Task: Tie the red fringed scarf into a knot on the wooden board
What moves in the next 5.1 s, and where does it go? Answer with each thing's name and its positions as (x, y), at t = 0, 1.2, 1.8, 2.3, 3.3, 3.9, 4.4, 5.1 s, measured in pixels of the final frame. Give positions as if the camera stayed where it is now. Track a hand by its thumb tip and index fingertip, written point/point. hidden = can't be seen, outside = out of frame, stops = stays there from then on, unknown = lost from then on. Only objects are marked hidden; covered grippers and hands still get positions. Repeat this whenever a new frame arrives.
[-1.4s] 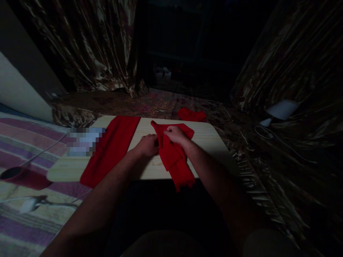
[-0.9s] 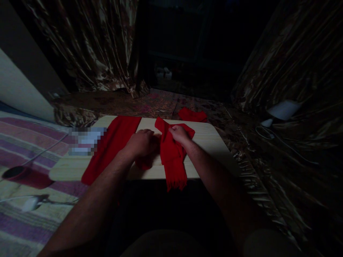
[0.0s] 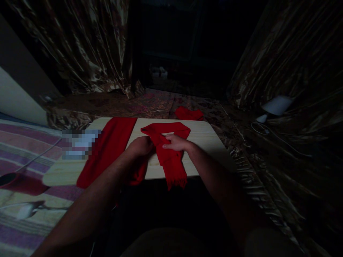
red fringed scarf: (168, 150) (166, 156) (167, 157) (166, 148) (170, 145) (182, 145) (179, 148) (179, 147)
left hand: (154, 143)/(151, 144) (144, 209)/(153, 196) (155, 220)/(175, 186) (128, 155)/(134, 155) (177, 157)/(172, 143) (183, 152)/(179, 141) unknown
right hand: (162, 147)/(161, 145) (162, 137)/(165, 134) (165, 132)/(168, 132) unknown

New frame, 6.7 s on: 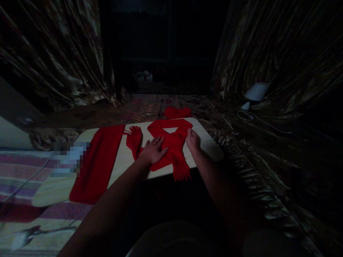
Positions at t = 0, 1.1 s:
left hand: (167, 149)/(164, 138) (125, 136)/(132, 133)

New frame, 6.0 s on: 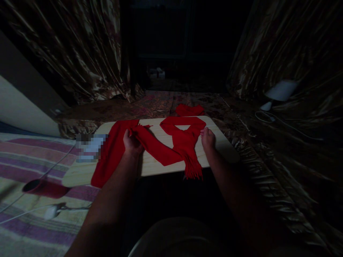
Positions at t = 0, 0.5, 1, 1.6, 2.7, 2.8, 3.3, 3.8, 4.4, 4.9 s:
left hand: (129, 128)/(140, 126) (156, 135)/(151, 127) (182, 133)/(176, 127) (182, 137)/(181, 134) (178, 138)/(178, 137) stops

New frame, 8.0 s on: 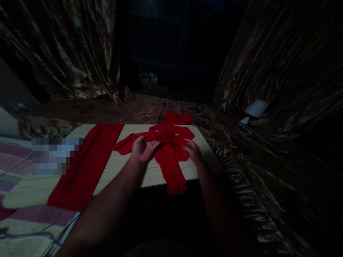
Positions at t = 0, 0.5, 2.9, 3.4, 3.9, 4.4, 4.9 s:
red fringed scarf: (167, 146) (166, 144) (161, 148) (162, 149) (159, 143) (159, 143) (160, 146)
left hand: (147, 135)/(154, 132) (131, 116)/(138, 112) unknown
right hand: (184, 147)/(183, 140) (179, 154)/(177, 145) (174, 151)/(172, 148) (174, 151)/(173, 148) (151, 161)/(155, 150) (160, 155)/(158, 151) (165, 147)/(161, 139)

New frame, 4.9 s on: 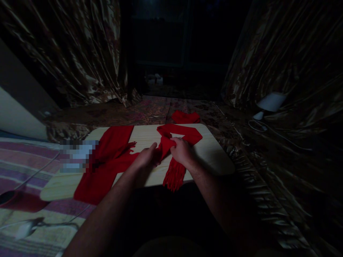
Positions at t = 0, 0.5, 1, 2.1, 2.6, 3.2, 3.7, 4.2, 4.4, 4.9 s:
red fringed scarf: (168, 146) (172, 151) (176, 149) (177, 150) (174, 148) (175, 147) (175, 146) (175, 145) (174, 148) (174, 151)
left hand: (157, 143)/(159, 156) (169, 148)/(171, 146) (171, 146)/(175, 140) (170, 148)/(174, 139) (169, 147)/(172, 140) (167, 148)/(170, 140) (167, 149)/(171, 142) (165, 140)/(166, 137) (163, 144)/(159, 136) (167, 144)/(165, 138)
right hand: (174, 147)/(169, 139) (170, 150)/(165, 147) unknown

